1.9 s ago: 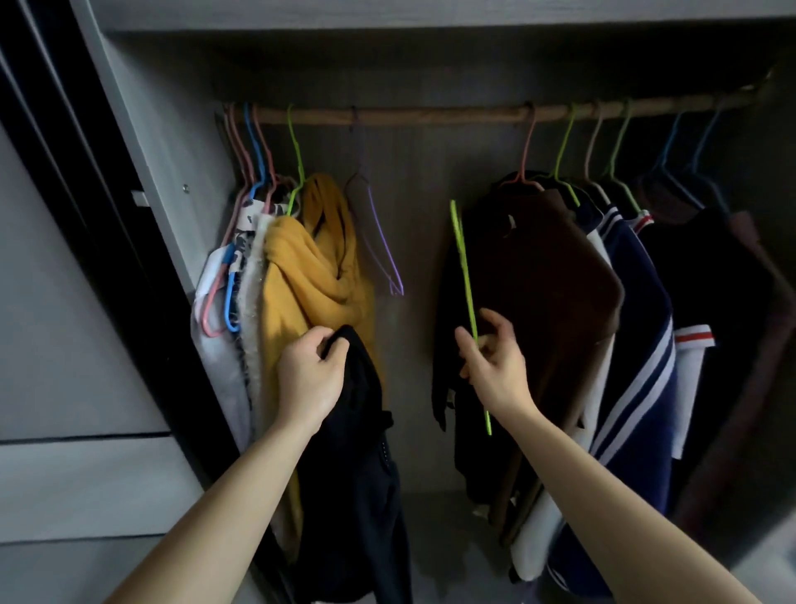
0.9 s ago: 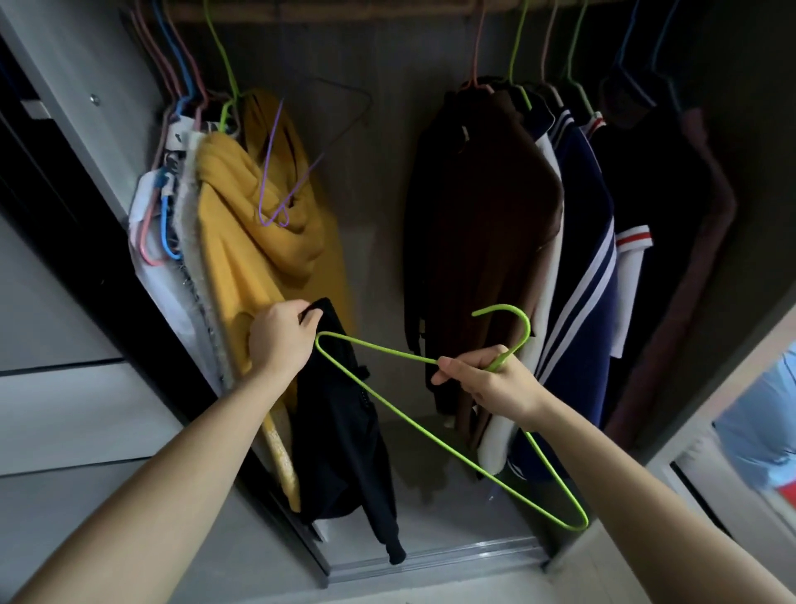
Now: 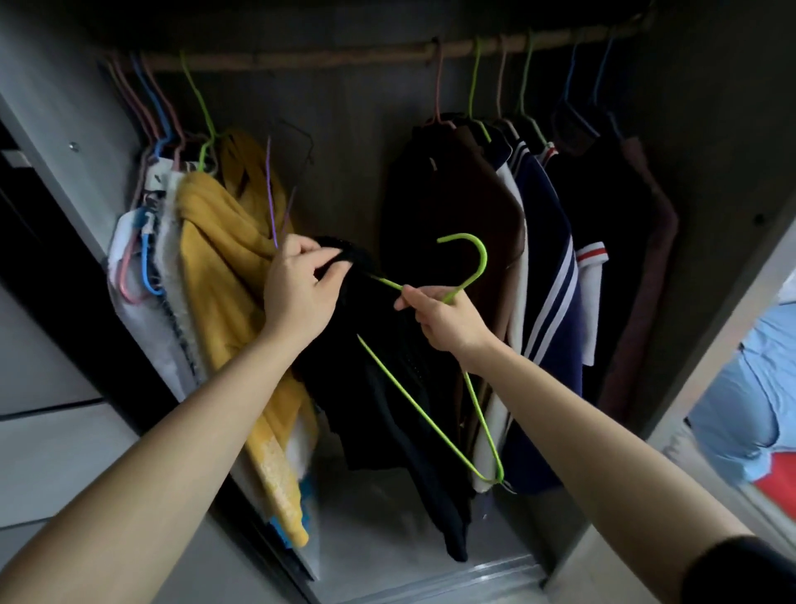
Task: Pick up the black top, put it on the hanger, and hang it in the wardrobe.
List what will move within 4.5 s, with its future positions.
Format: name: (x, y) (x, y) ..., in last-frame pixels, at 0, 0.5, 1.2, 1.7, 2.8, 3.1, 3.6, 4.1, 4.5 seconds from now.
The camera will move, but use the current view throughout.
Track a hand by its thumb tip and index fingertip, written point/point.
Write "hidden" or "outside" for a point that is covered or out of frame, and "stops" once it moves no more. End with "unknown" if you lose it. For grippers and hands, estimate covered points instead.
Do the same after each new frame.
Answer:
black long-sleeved top: (373, 386) (379, 343) (435, 446) (609, 548) outside outside outside outside outside
lime green hanger: (423, 349) (477, 292) (566, 354) outside outside (772, 497) (756, 473) (765, 497) (729, 484)
left hand: (343, 259)/(338, 251) (393, 199)/(389, 209) (535, 293)/(530, 290) (783, 350)/(772, 322) (793, 466)/(743, 418) (703, 417)/(675, 380) (693, 429)/(656, 388) outside/(732, 445) outside/(689, 406)
right hand: (403, 288)/(394, 311) (460, 195)/(444, 242) (591, 313)/(603, 332) (763, 515)/(761, 488) outside outside outside outside outside

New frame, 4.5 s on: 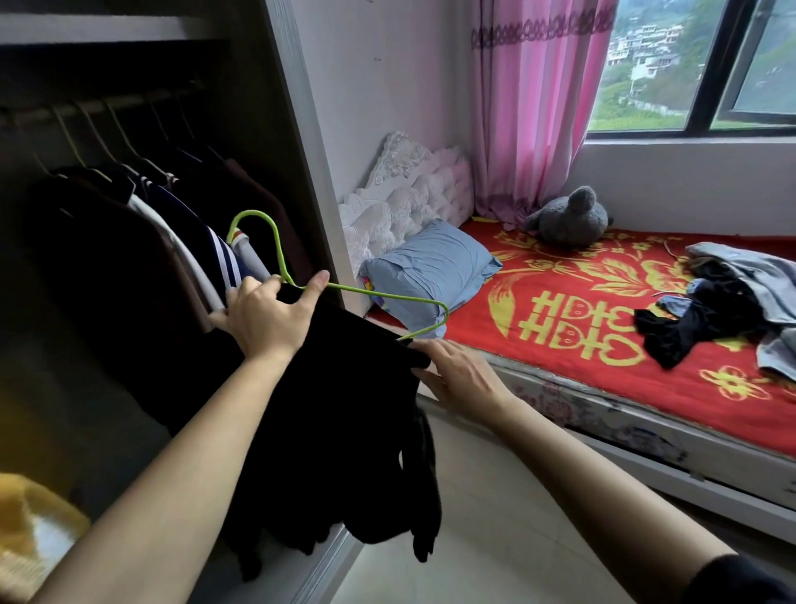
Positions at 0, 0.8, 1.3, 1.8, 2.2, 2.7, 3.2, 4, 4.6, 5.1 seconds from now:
black long-sleeved top: (333, 417) (334, 402) (375, 428) (377, 418) (367, 401) (312, 410) (165, 411) (111, 281) (85, 317) (96, 318)
lime green hanger: (298, 305) (308, 329) (324, 329) (387, 333) (334, 310) (245, 302) (22, 278) outside outside outside
left hand: (323, 273)/(280, 285) (318, 298)/(295, 322) (323, 321)/(321, 316) (299, 294)/(301, 296) (268, 289)/(267, 293) (200, 313)/(209, 305) (4, 305)/(10, 289) outside outside outside
right hand: (416, 370)/(414, 344) (432, 338)/(435, 334) (418, 323)/(401, 305) (424, 326)/(430, 332) (383, 292)/(379, 294) (307, 274)/(307, 276) (107, 236)/(121, 242) (34, 162)/(37, 161) outside (100, 185)/(107, 199)

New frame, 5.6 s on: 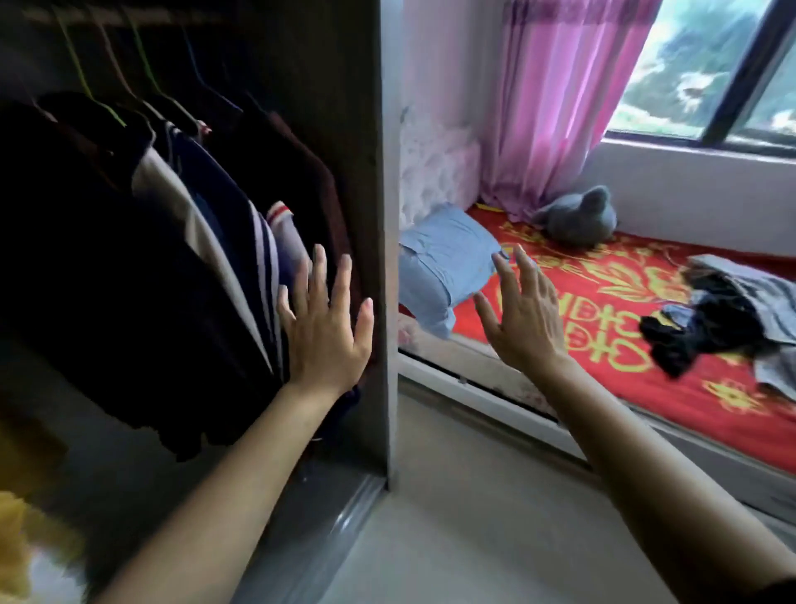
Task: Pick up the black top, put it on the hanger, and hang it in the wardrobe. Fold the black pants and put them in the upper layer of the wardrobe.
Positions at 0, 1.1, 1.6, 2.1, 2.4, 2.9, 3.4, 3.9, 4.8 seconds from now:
black drawstring pants: (703, 324) (703, 324) (703, 324) (703, 324) (703, 324) (690, 345) (664, 355) (643, 370) (640, 385)
left hand: (367, 302)/(345, 260) (721, 283)/(721, 251) (739, 290)/(736, 269) (725, 313)/(716, 294) (682, 337)/(676, 318) (626, 344)/(624, 345) (676, 328)/(653, 324) (635, 348)/(640, 350) (668, 349)/(656, 332)
right hand: (479, 296)/(499, 257) outside outside (778, 329)/(792, 320) (725, 341)/(735, 329) (681, 335)/(689, 331) (664, 378)/(651, 380) (688, 332)/(702, 344) (687, 357)/(692, 353)

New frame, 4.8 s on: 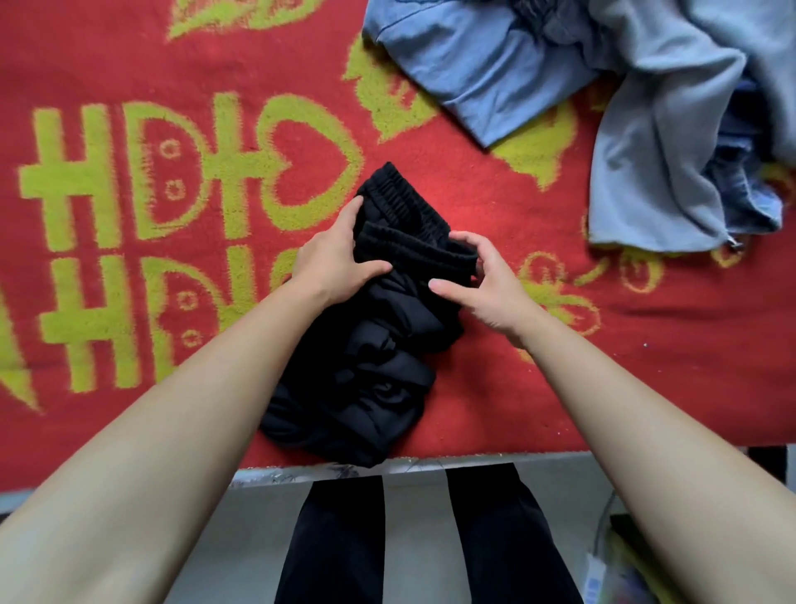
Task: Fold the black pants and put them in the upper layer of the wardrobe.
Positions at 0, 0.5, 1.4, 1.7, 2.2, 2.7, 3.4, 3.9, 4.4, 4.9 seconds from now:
black drawstring pants: (373, 330) (380, 337) hidden hidden hidden hidden hidden (212, 384) (262, 366) (269, 385)
left hand: (390, 263)/(357, 190) (401, 275)/(411, 254) unknown
right hand: (433, 291)/(448, 243) (463, 321)/(462, 285) unknown

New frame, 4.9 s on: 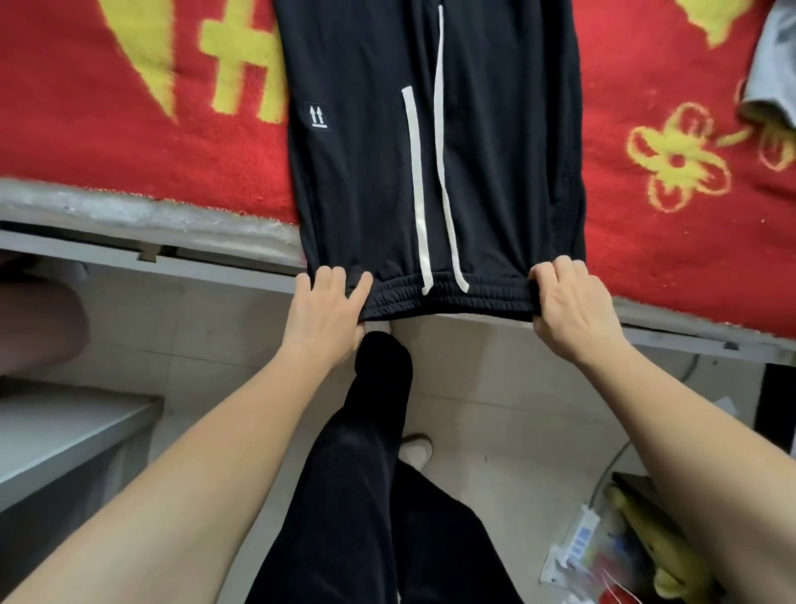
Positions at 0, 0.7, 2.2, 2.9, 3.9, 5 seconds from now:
black drawstring pants: (435, 131) (436, 86) (452, 85) (368, 68) (365, 34) outside
left hand: (361, 323)/(363, 268) (388, 165)/(368, 116) (567, 259)/(552, 258) (321, 276)/(310, 263) (334, 80)/(302, 27) outside
right hand: (551, 304)/(543, 283) (514, 135)/(544, 78) (584, 106)/(580, 115) (303, 86)/(295, 90) (404, 31)/outside outside

